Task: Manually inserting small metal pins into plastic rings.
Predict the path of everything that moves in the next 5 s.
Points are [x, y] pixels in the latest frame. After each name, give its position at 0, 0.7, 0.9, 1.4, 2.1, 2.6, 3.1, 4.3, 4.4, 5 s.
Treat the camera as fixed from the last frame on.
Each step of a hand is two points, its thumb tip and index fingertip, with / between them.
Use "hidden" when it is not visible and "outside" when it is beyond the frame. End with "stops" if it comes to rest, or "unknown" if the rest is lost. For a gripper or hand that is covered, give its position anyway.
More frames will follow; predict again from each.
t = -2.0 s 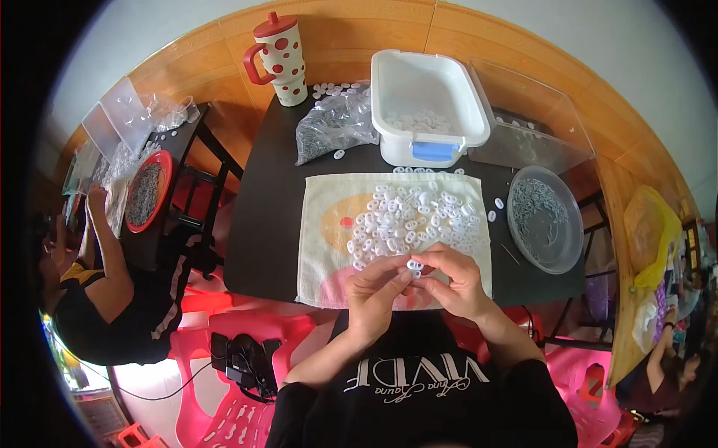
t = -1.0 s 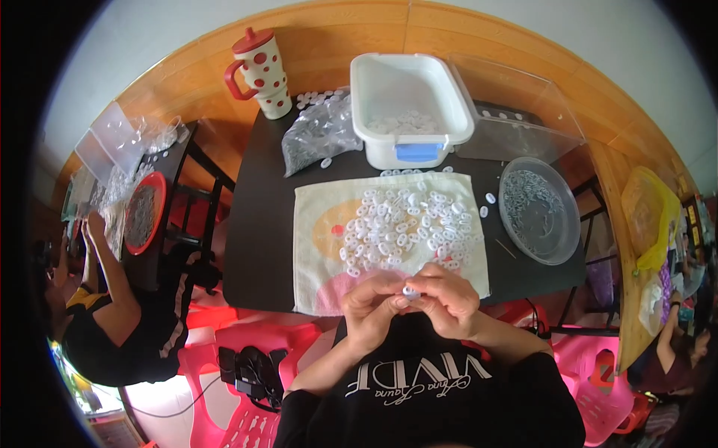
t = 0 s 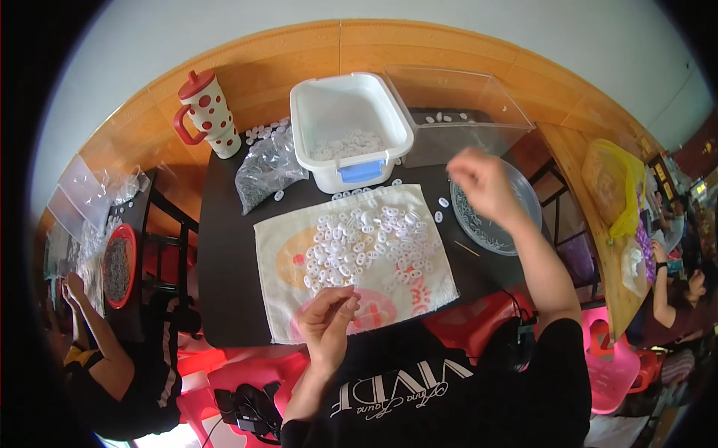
left hand: [352, 302]/[350, 288] [375, 303]/[376, 292] [367, 304]/[367, 292] [372, 304]/[374, 292] [371, 302]/[372, 292] [372, 303]/[373, 292] [370, 299]/[372, 289] [374, 296]/[374, 283] [367, 300]/[367, 288] [363, 301]/[364, 292]
right hand: [453, 174]/[451, 171] [394, 280]/[382, 274] [409, 244]/[397, 239] [381, 277]/[364, 269] [403, 225]/[386, 220] [380, 235]/[368, 230] [388, 254]/[382, 251] [505, 225]/[500, 223] [500, 219]/[497, 217] [509, 232]/[505, 228]

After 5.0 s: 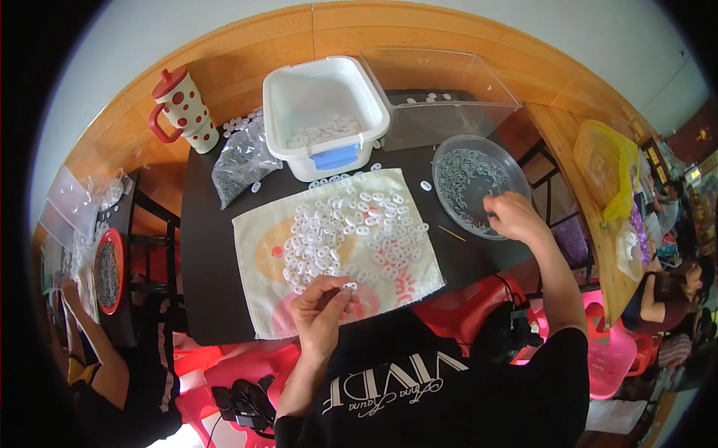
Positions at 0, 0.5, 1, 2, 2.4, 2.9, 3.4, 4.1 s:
right hand: [498, 216]/[493, 212] [492, 211]/[490, 210] [462, 204]/[461, 203] [362, 285]/[363, 281] [356, 290]/[361, 282] [355, 281]/[343, 278] [350, 283]/[348, 276] [356, 281]/[340, 272]

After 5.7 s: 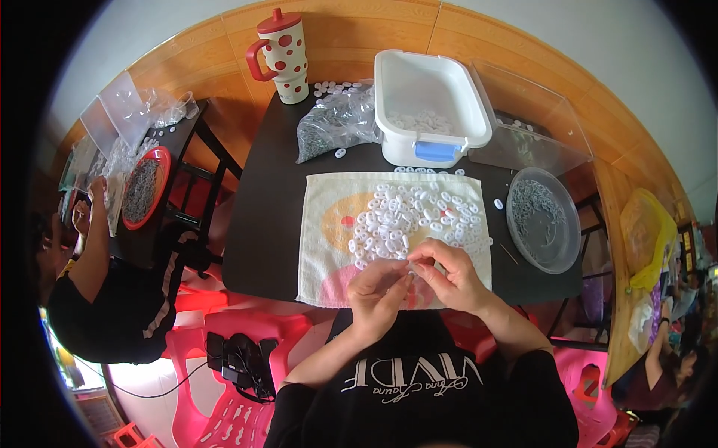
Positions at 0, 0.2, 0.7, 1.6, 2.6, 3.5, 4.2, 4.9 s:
white oval plastic ring: hidden hidden hidden [432, 231] [428, 238] [419, 253] [421, 266] [416, 297]
left hand: [406, 278]/[405, 263] [389, 269]/[392, 249] [389, 269]/[394, 251] [400, 268]/[407, 253] [417, 266]/[420, 243] [411, 264]/[414, 241] [410, 278]/[417, 257] [413, 296]/[414, 290]
right hand: [421, 264]/[415, 255] [443, 253]/[437, 246] [427, 265]/[425, 259] [437, 236]/[430, 230] [431, 241]/[430, 235] [425, 260]/[420, 249] [423, 278]/[422, 259] [421, 301]/[426, 289]

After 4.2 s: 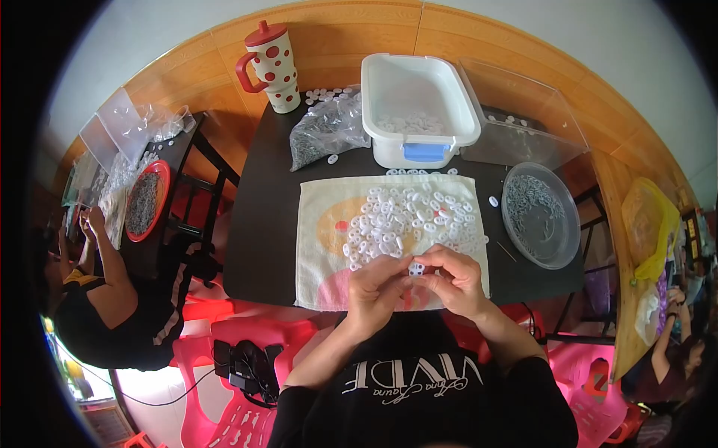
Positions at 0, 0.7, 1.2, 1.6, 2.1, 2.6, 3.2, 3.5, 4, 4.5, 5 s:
white oval plastic ring: [416, 268] [411, 299] [533, 99] hidden hidden hidden hidden hidden hidden hidden hidden
left hand: [407, 280]/[412, 259] [408, 297]/[409, 291] [389, 277]/[389, 249] [400, 279]/[404, 262] [401, 281]/[408, 265] [409, 285]/[419, 269] [407, 283]/[414, 271] [413, 276]/[416, 268] [397, 267]/[403, 259] stops
right hand: [419, 279]/[416, 261] [415, 302]/[419, 290] [537, 111]/[538, 96] [465, 216]/[456, 206] [485, 233]/[481, 227] [482, 251]/[476, 245] [472, 243]/[472, 240] [429, 277]/[428, 269] [555, 234]/[552, 228] [540, 228]/[536, 224] [541, 225]/[537, 220]

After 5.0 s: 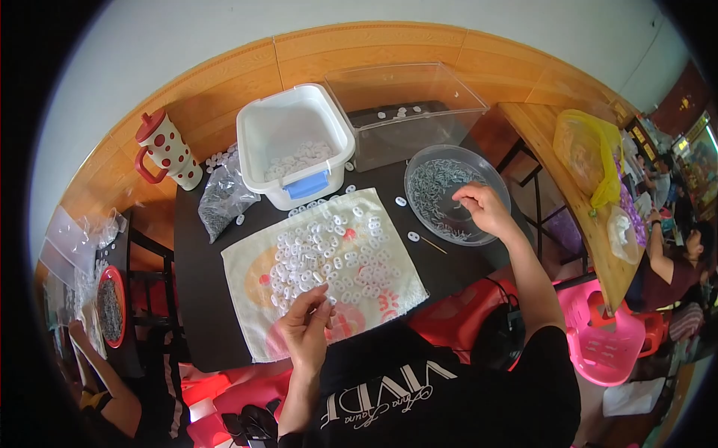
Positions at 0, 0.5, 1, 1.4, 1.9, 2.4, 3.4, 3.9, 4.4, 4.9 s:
white oval plastic ring: hidden hidden hidden hidden hidden hidden hidden [356, 277] [346, 287] [344, 287]
left hand: [324, 303]/[327, 295] [320, 301]/[321, 290] [330, 297]/[333, 284] [330, 299]/[331, 284] [334, 305]/[332, 291] [338, 311]/[336, 300] [321, 311]/[315, 296] [333, 307]/[326, 289] [340, 307]/[334, 291] [340, 307]/[334, 291]
right hand: [462, 203]/[457, 200] [460, 202]/[454, 201] [425, 226]/[421, 224] [347, 295]/[346, 292] [345, 299]/[344, 295] [341, 303]/[346, 301] [364, 282]/[356, 276] [358, 278]/[350, 273] [350, 287]/[342, 281] [348, 287]/[342, 281]

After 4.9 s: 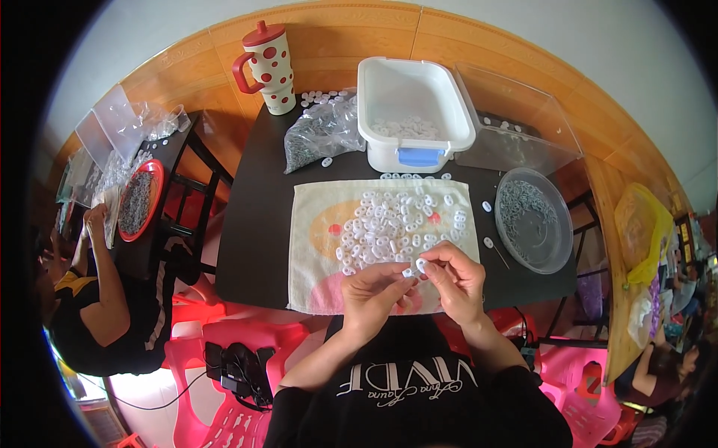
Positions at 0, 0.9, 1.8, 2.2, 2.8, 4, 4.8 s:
small white plastic insert: [408, 272] [407, 273] [408, 285] [409, 284] [409, 289] [412, 293] hidden
white oval plastic ring: [422, 265] [414, 269] [409, 282] [409, 281] [409, 286] [412, 291] hidden
left hand: [406, 283]/[408, 265] [406, 284]/[407, 266] [411, 294]/[414, 271] [410, 294]/[412, 270] [407, 298]/[411, 268] [416, 302]/[414, 277] [397, 308]/[399, 290]
right hand: [425, 267]/[422, 259] [419, 273]/[417, 265] [416, 281]/[408, 277] [416, 286]/[407, 277] [409, 304]/[408, 278] [421, 289]/[416, 284] [406, 301]/[410, 305]

